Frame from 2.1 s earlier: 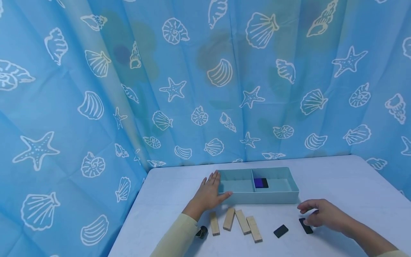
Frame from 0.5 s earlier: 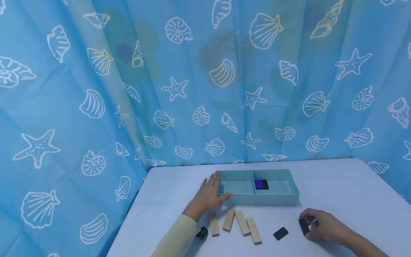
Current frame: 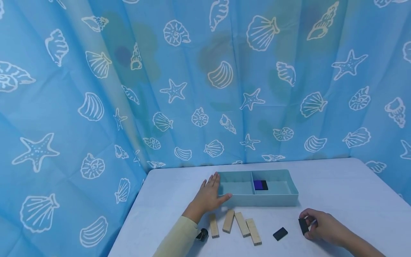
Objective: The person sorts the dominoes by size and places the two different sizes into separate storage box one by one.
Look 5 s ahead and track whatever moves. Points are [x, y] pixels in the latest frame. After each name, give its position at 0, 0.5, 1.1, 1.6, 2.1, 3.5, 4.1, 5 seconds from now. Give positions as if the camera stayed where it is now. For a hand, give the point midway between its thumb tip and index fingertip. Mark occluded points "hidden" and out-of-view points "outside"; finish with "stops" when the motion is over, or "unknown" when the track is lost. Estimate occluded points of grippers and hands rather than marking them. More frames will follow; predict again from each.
small black domino: [304, 226] [305, 226] [306, 228] [297, 204] [287, 186] [271, 183] stops
right hand: [300, 222] [302, 224] [302, 224] [295, 197] [286, 180] [274, 179] [275, 182] [274, 183]

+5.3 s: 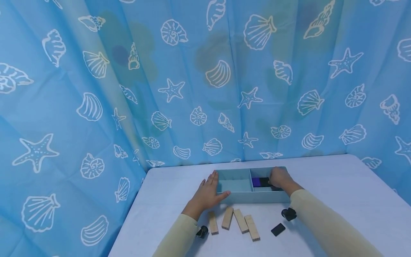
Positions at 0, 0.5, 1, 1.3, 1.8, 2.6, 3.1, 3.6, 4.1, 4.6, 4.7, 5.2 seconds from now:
small black domino: [278, 229] [278, 229] [278, 229] [278, 229] [277, 231] [277, 223] [280, 207] [277, 187] [281, 180] [275, 178] [275, 178] [271, 181]
right hand: [272, 181] [274, 177] [274, 190] [275, 215] [276, 229] [275, 217] [277, 200] [277, 184] [281, 173] [278, 173] [278, 173] [273, 176]

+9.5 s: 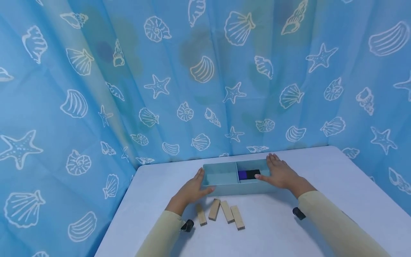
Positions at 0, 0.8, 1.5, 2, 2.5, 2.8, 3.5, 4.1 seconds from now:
large wooden domino: [201, 215] [201, 215] [201, 215] [201, 214] [201, 210] [200, 209] [200, 206] [203, 186]
left hand: [211, 175] [202, 202] [204, 212] [205, 212] [204, 207] [205, 206] [204, 202] [207, 183]

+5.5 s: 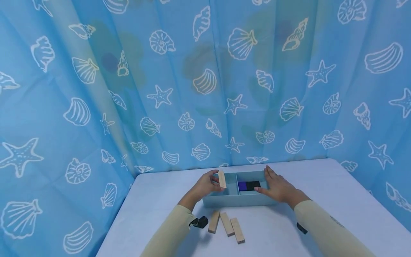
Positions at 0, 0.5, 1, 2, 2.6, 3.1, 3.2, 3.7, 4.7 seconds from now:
large wooden domino: [222, 179] [225, 182] [230, 186] [234, 188] stops
left hand: [224, 177] [227, 181] [231, 184] [236, 187] [236, 187] [235, 187] [234, 186] [231, 183] [222, 196]

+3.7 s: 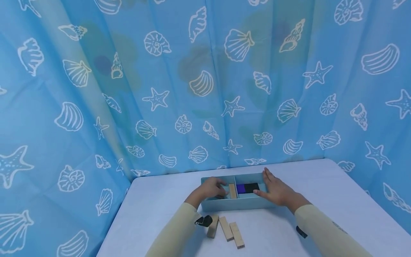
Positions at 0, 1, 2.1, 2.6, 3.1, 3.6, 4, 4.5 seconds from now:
large wooden domino: [213, 227] [213, 227] [214, 234] [213, 231] [217, 215] [216, 197] [219, 187] [222, 188]
left hand: [229, 186] [221, 199] [220, 226] [219, 222] [222, 206] [220, 188] [223, 179] [225, 183]

